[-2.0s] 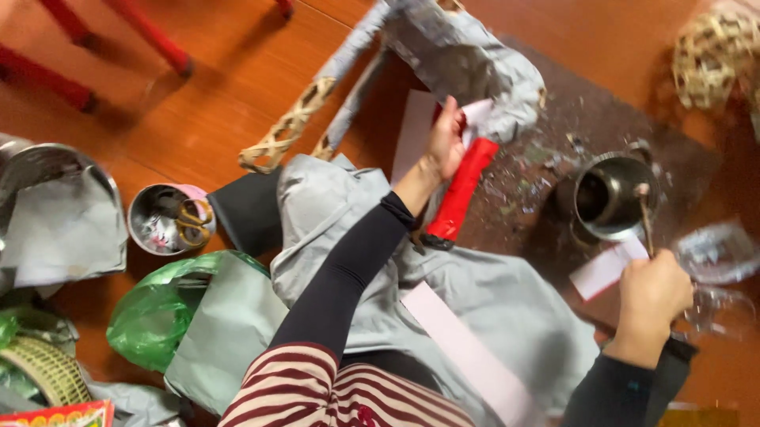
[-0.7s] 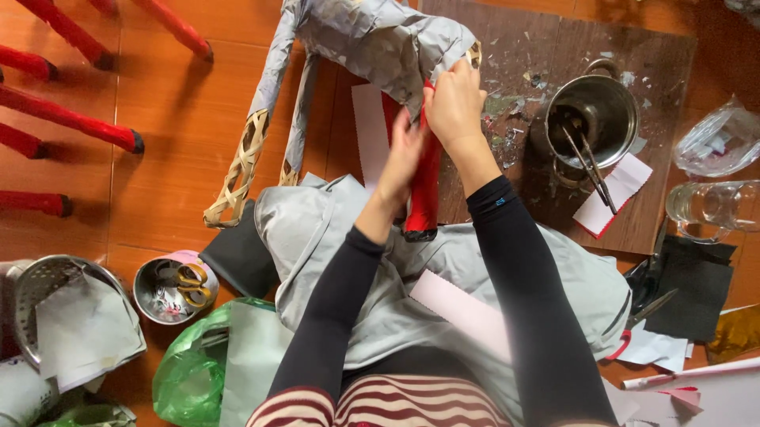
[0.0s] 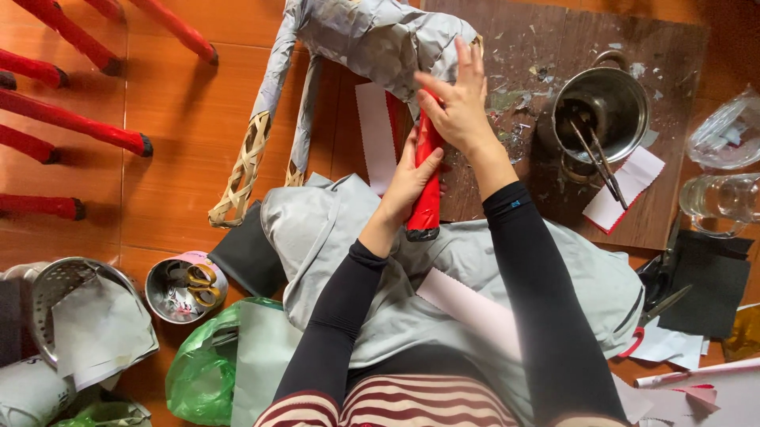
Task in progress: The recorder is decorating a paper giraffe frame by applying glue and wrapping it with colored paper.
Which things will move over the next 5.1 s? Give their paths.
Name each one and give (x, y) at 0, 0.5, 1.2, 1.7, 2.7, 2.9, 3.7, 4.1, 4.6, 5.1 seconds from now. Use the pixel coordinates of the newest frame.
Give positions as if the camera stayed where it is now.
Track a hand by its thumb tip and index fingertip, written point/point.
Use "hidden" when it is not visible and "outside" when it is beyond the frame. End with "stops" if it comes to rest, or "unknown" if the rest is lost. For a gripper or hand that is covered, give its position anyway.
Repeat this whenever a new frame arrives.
paper-covered bamboo giraffe frame: (378, 47) (379, 47) (433, 45) (475, 30) (459, 35) stops
black paper square: (705, 291) (705, 291) (705, 291) (705, 291) (705, 291) (705, 291) (690, 296) (755, 317) (409, 259) (383, 233)
left hand: (437, 149)/(420, 121) (408, 153)/(394, 131) (289, 148)/(278, 129) (389, 230)/(378, 206) (404, 257)/(407, 251) (403, 259)/(407, 252) (408, 255)/(413, 249) (412, 257)/(418, 246) (386, 247)/(393, 237) (349, 242)/(353, 226)
right hand: (426, 86)/(422, 75) (461, 94)/(460, 62) (519, 145)/(528, 122) (670, 257)/(671, 251) (643, 312)/(641, 315) (640, 323)/(667, 318) (657, 308)/(657, 319) (723, 324)/(715, 322) (388, 299)/(391, 276) (428, 238)/(428, 223)

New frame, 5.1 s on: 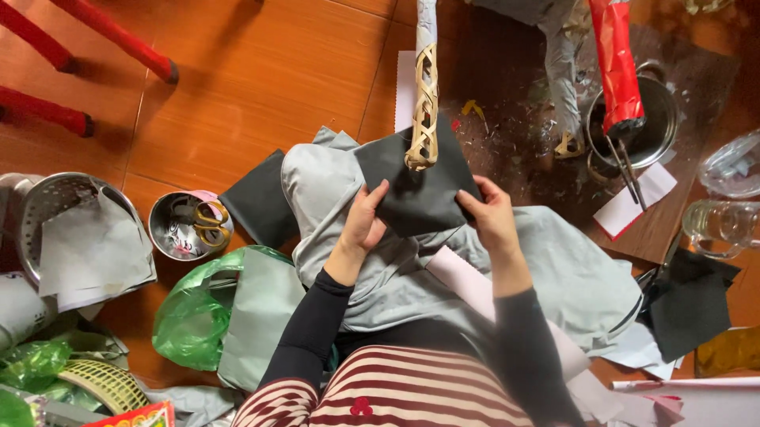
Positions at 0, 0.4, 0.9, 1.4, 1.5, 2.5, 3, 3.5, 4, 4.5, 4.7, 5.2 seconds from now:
paper-covered bamboo giraffe frame: (534, 14) (534, 14) (534, 14) (565, 84) (565, 92) (428, 112) (426, 112) (427, 112) (420, 104) (427, 71) (508, 28) outside
black paper square: (418, 180) (421, 174) (411, 153) (420, 156) (423, 161) (444, 187) (434, 178) (432, 185) (423, 178) (420, 186) (417, 184) (434, 177)
long red paper strip with white back: (481, 291) (481, 291) (481, 291) (481, 291) (481, 291) (481, 291) (481, 291) (481, 291) (481, 291) (508, 315) (591, 305) (710, 267)
left hand: (383, 182)/(388, 168) (382, 168)/(406, 168) (414, 186)/(411, 164) (412, 152)/(411, 146) (415, 151)/(399, 136) (443, 166)/(435, 144) (439, 159)/(435, 143) (440, 161)/(433, 140) (437, 162)/(434, 133) (426, 162)/(426, 140) (419, 156)/(417, 163) (427, 152)/(434, 149)
right hand: (461, 193)/(463, 179) (501, 179)/(508, 158) (443, 157)/(446, 153) (436, 148)/(449, 139) (435, 149)/(449, 140) (438, 203)/(451, 192) (445, 179)/(448, 158) (440, 164)/(442, 163) (473, 194)/(474, 191) (499, 299)/(505, 278) (554, 276)/(553, 261) (626, 130)/(630, 121)

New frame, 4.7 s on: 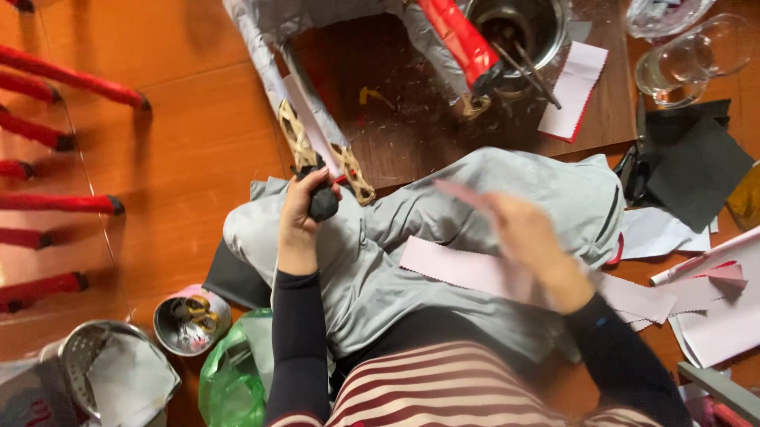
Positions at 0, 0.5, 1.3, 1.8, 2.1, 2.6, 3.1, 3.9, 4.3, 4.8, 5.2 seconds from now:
paper-covered bamboo giraffe frame: (327, 18) outside outside (338, 18) (326, 21) (301, 30) (354, 27) (354, 27) (291, 2) outside (265, 8)
black paper square: (319, 199) (327, 185) (328, 187) (306, 185) (309, 206) (281, 211) (300, 207) (300, 207) (296, 217) stops
long red paper strip with white back: (511, 231) (607, 139) (582, 104) (414, 147) (354, 166) (332, 173) (365, 153) (366, 139) (355, 137) (329, 156) (353, 187)
left hand: (323, 170)/(326, 176) (324, 163)/(334, 155) (334, 159)/(338, 153) (312, 141)/(326, 137) (290, 151)/(327, 161) (299, 179)/(297, 180) (300, 177)/(307, 178) (305, 188)/(302, 173) (326, 178)/(313, 168) (314, 170)/(312, 158) (305, 180)/(291, 160)
right hand: (492, 213)/(485, 199) (496, 39)/(495, 29) (472, 33)/(469, 41) (331, 176)/(308, 151) (324, 190)/(296, 177) (324, 201)/(286, 186) (366, 157)/(346, 174) (346, 155)/(353, 178) (353, 164)/(353, 180) (309, 159)/(304, 177) (311, 160)/(306, 161)

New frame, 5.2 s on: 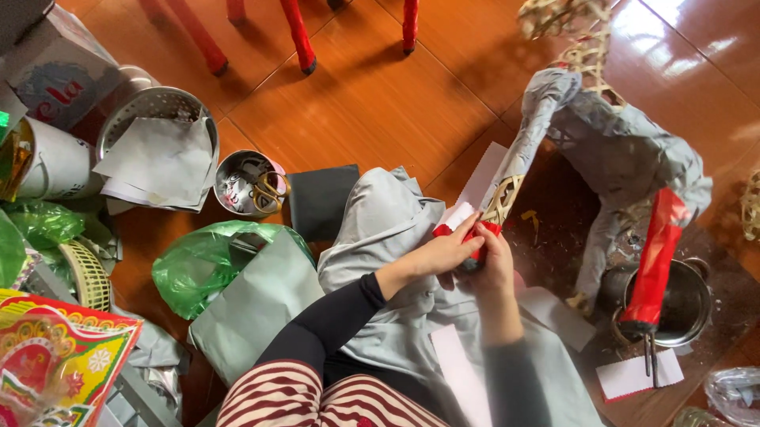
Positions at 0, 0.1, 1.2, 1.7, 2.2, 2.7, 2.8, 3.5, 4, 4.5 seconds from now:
paper-covered bamboo giraffe frame: (606, 154) (611, 155) (641, 214) (649, 240) (643, 245) (648, 249) (646, 251) (639, 240) (633, 212) (636, 189)
black paper square: (470, 264) (471, 266) (485, 266) (487, 272) (497, 281) (499, 279) (498, 279) (484, 270) stops
long red paper strip with white back: (540, 306) (540, 308) (563, 241) (549, 252) (542, 246) (502, 222) (500, 228) (549, 229) (523, 225) (479, 201)
left hand: (481, 240)/(477, 213) (478, 246)/(469, 212) (504, 241)/(496, 222) (493, 250)/(492, 230) (502, 263)/(483, 207) (453, 209)/(446, 214) (442, 236)/(432, 248) (549, 231)/(557, 205) (504, 228)/(498, 188) (508, 233)/(502, 187)
right hand: (484, 227)/(477, 222) (483, 229)/(476, 221) (512, 249)/(504, 250) (517, 251)/(508, 243) (510, 222)/(501, 216) (510, 222)/(496, 210) (508, 221)/(496, 208) (523, 233)/(516, 228) (521, 242)/(502, 242) (515, 200)/(506, 199)

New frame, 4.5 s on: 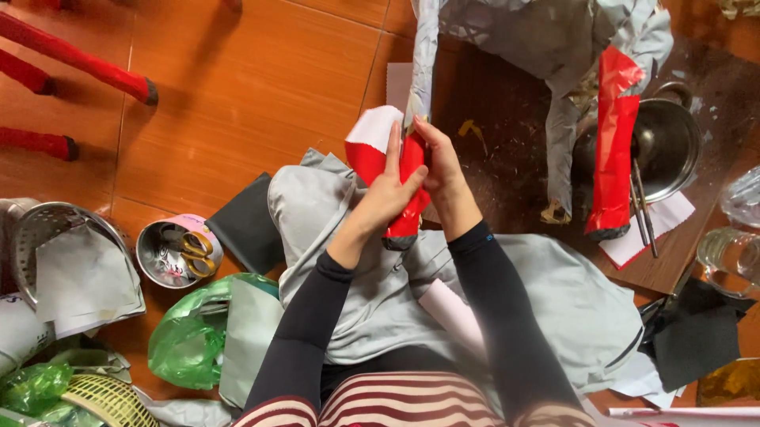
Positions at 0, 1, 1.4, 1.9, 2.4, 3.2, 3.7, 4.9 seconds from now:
paper-covered bamboo giraffe frame: (528, 36) (536, 37) (545, 37) (537, 21) (527, 25) (527, 18) (550, 34) (526, 22)
wooden glue applicator stick: (641, 204) (641, 204) (641, 204) (641, 204) (641, 204) (641, 204) (641, 204) (632, 177)
black paper square: (399, 242) (385, 237) (390, 244) (388, 245) (380, 241) (395, 242) (399, 249) (379, 230)
long red paper strip with white back: (382, 148) (453, 117) (430, 126) (390, 110) (418, 96) (406, 159) (419, 159) (397, 137)
left hand: (425, 169)/(392, 122) (431, 135)/(417, 101) (420, 143)/(407, 111) (376, 54)/outside (405, 90)/(368, 53) (423, 140)/(400, 76) (425, 63)/(380, 16) (409, 50)/(419, 34)
right hand: (421, 118)/(412, 122) (442, 121)/(435, 123) (415, 116)/(405, 126) (404, 103)/(424, 74) (433, 98)/(427, 97) (409, 62)/(400, 80) (449, 59)/(413, 68) (632, 211)/(628, 200)

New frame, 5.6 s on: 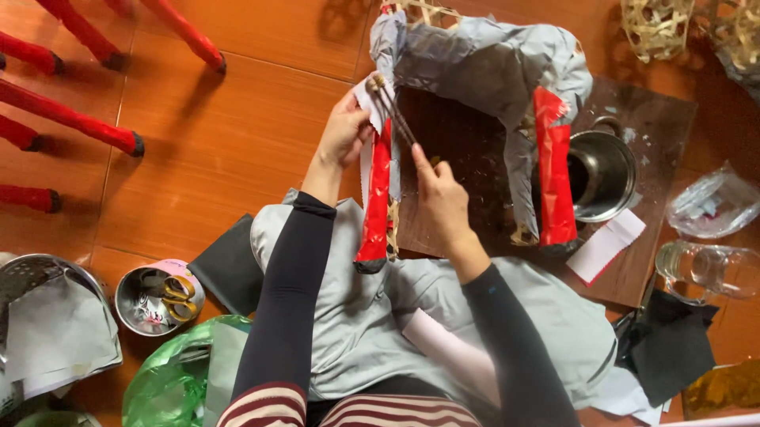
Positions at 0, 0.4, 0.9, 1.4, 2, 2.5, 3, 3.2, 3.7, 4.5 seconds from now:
paper-covered bamboo giraffe frame: (481, 74) (479, 65) (484, 66) (472, 76) (484, 76) (480, 77) (482, 73) (486, 70) (484, 76) (415, 106)
wooden glue applicator stick: (399, 121) (399, 113) (389, 131) (592, 214) (598, 223) stops
black paper square: (369, 266) (370, 265) (366, 261) (362, 259) (369, 265) (372, 266) (375, 270) (374, 271) (371, 267) (437, 272)
long red paper strip with white back: (380, 178) (378, 181) (376, 180) (373, 179) (381, 176) (383, 180) (384, 185) (383, 185) (383, 183) (455, 201)
left hand: (371, 101)/(376, 73) (373, 117)/(373, 73) (372, 118)/(371, 74) (379, 96)/(372, 65) (365, 82)/(383, 73) (406, 123)/(388, 104) (403, 136)/(356, 100) (368, 165)/(344, 142) (332, 178)/(335, 169) (385, 249)/(382, 199)
right hand: (421, 176)/(415, 148) (424, 169)/(418, 144) (425, 193)/(417, 154) (618, 229)/(629, 211) (404, 117)/(405, 111) (411, 124)/(413, 131) (385, 96)/(386, 111) (392, 92)/(376, 92) (406, 210)/(387, 188) (537, 316)/(534, 315)

